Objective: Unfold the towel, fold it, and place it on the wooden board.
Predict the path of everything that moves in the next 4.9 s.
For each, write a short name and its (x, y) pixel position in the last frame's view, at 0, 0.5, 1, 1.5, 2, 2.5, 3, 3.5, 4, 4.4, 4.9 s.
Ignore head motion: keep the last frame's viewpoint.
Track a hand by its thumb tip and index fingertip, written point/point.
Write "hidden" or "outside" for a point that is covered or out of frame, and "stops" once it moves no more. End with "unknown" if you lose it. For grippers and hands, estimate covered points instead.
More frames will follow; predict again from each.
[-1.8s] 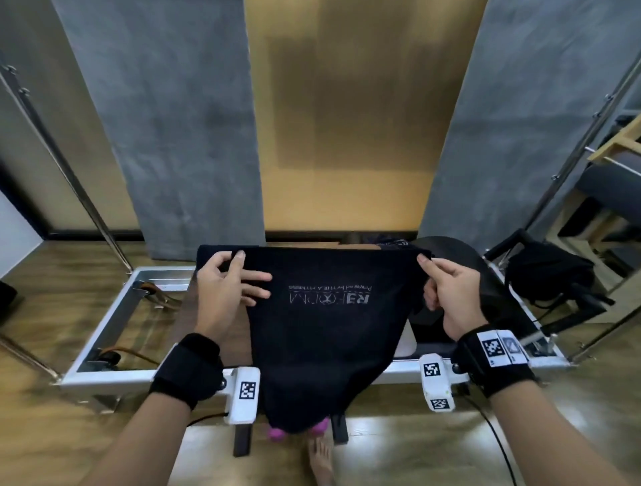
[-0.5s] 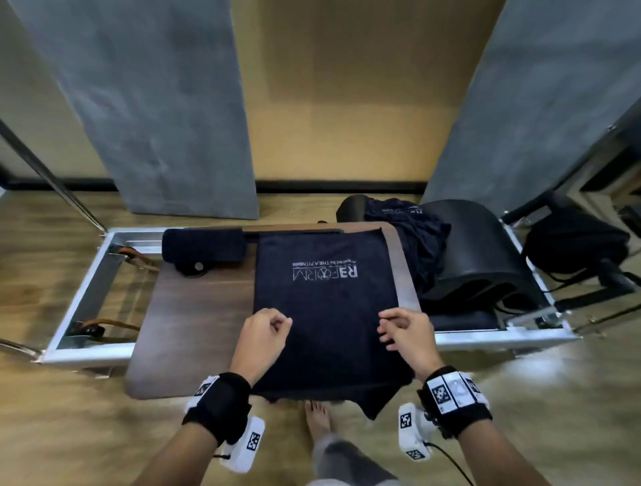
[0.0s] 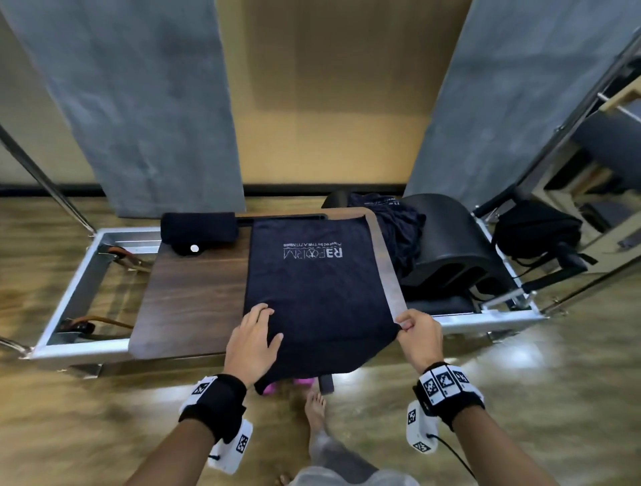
black towel with white logo: (319, 296) (315, 299) (315, 285) (318, 288) (315, 289) (311, 289) (313, 285) (320, 259) stops
left hand: (280, 333)/(272, 312) (265, 317)/(269, 322) (275, 317)/(269, 315) (293, 249)/(287, 238) (266, 292)/(267, 285) (295, 330)/(278, 304) (274, 346)/(278, 336) (259, 247)/(261, 244) (262, 222)/(258, 223) (264, 231)/(265, 233) (264, 234)/(261, 232)
right hand: (410, 336)/(397, 326) (374, 319)/(377, 322) (356, 266)/(360, 268) (352, 245)/(354, 241) (364, 280)/(370, 277) (366, 315)/(362, 296) (374, 341)/(365, 325) (384, 240)/(381, 237) (361, 224)/(362, 223) (362, 223)/(362, 219) (373, 217)/(374, 211)

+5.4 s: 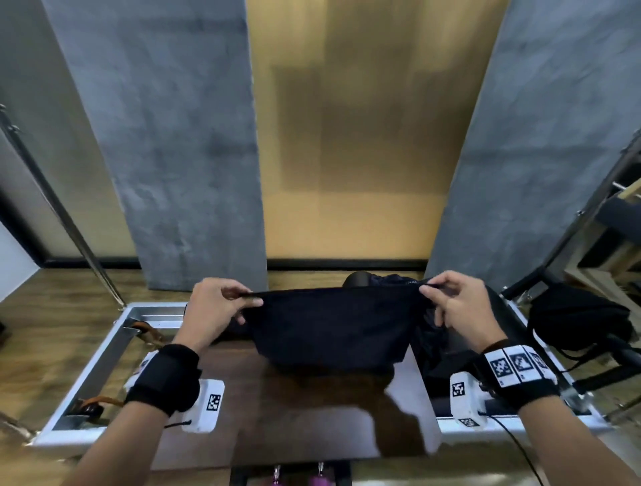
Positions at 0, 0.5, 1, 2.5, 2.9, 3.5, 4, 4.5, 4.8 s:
black towel with white logo: (334, 326) (343, 351) (330, 331) (326, 382) (326, 377) (332, 377) (338, 381) (342, 383) (340, 375)
left hand: (261, 302)/(253, 299) (236, 269)/(231, 275) (240, 264)/(236, 265) (336, 386)/(321, 329) (335, 388)/(321, 328) (347, 375)/(330, 327) (296, 323)/(282, 317) (291, 335)/(281, 317) (303, 386)/(304, 375)
right hand: (421, 290)/(429, 293) (464, 274)/(461, 280) (441, 265)/(437, 270) (370, 325)/(365, 322) (366, 313)/(375, 325) (365, 329)/(364, 334) (375, 328)/(374, 326) (373, 334)/(373, 322) (377, 388)/(374, 384)

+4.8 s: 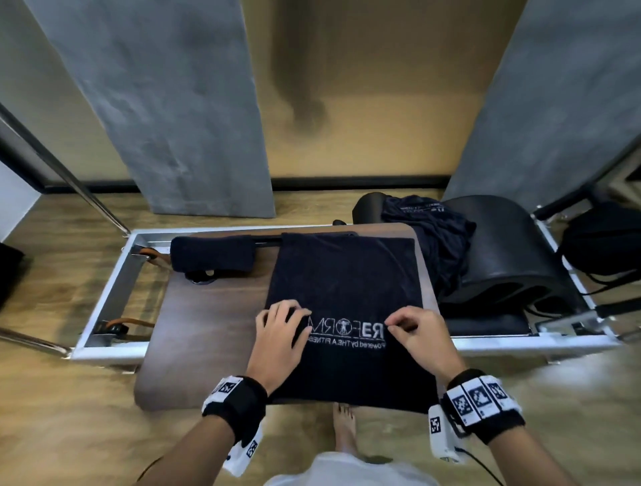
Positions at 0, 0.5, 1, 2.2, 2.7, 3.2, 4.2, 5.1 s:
black towel with white logo: (349, 316) (337, 327) (326, 324) (329, 280) (332, 309) (330, 331) (330, 325) (329, 313)
left hand: (307, 327)/(309, 315) (283, 406)/(291, 361) (272, 366)/(275, 365) (329, 294)/(326, 291) (338, 341)/(327, 304) (300, 411)/(313, 393) (321, 392)/(319, 373) (313, 356)/(313, 345)
right hand: (390, 329)/(386, 327) (418, 418)/(389, 364) (383, 393)/(383, 366) (383, 272)/(372, 270) (365, 362)/(346, 348) (353, 408)/(343, 378) (360, 365)/(351, 369) (347, 344)/(345, 337)

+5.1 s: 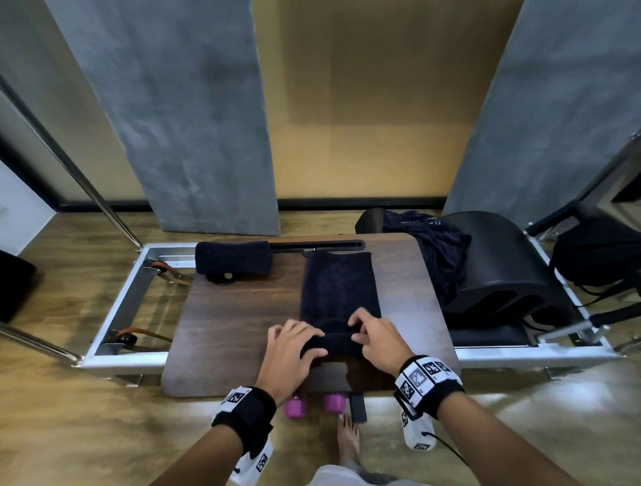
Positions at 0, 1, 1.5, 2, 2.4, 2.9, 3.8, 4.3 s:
black towel with white logo: (340, 306) (342, 299) (345, 292) (345, 277) (350, 275) (334, 294) (238, 286) (236, 286)
left hand: (325, 344)/(324, 335) (320, 299)/(318, 308) (330, 294)/(321, 280) (324, 250)/(317, 258) (331, 246)/(331, 255) (309, 263)/(297, 274) (191, 270)/(190, 276) (188, 269)/(188, 274)
right hand: (356, 334)/(353, 328) (353, 328)/(352, 308) (358, 288)/(358, 285) (361, 270)/(367, 265) (369, 252)/(383, 268) (350, 268)/(360, 275) (258, 277)/(263, 274) (261, 275)/(268, 275)

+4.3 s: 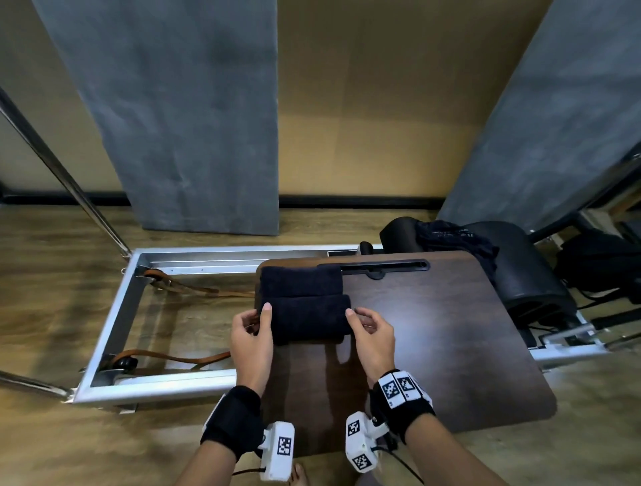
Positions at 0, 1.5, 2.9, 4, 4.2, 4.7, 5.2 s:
black towel with white logo: (461, 240) (461, 240) (517, 243) outside outside outside outside
left hand: (266, 306)/(260, 310) (629, 321)/(620, 327) (583, 228)/(587, 222) outside outside outside outside
right hand: (351, 311)/(354, 309) (603, 334)/(595, 337) (565, 263)/(557, 240) outside outside outside outside

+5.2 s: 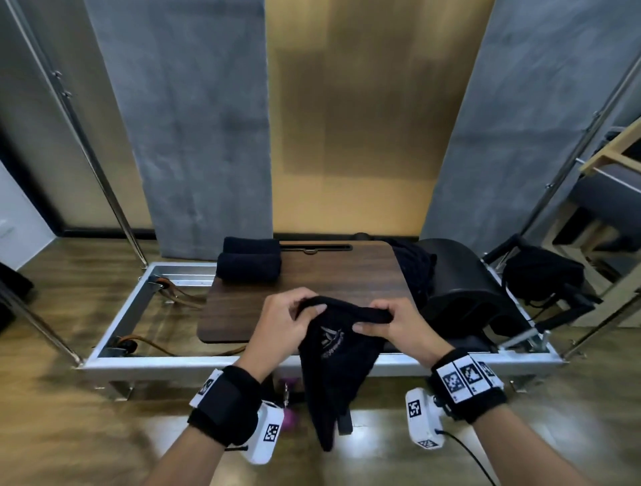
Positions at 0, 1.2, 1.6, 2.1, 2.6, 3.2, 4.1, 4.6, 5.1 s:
black towel with white logo: (339, 356) (300, 346) (329, 318) (340, 286) (348, 276) (347, 286) (346, 292) (348, 288) (345, 293)
left hand: (321, 307)/(324, 308) (243, 271)/(248, 281) (249, 264)/(249, 261) (279, 235)/(281, 236) (293, 230)/(295, 234) (306, 241)/(309, 240) (311, 302)/(310, 306) (334, 235)/(332, 233) (310, 298)/(306, 299)
right hand: (354, 325)/(366, 325) (395, 321)/(403, 328) (432, 274)/(429, 267) (422, 239)/(421, 243) (387, 228)/(389, 230) (379, 250)/(378, 243) (395, 313)/(399, 316) (360, 240)/(360, 240) (383, 299)/(389, 303)

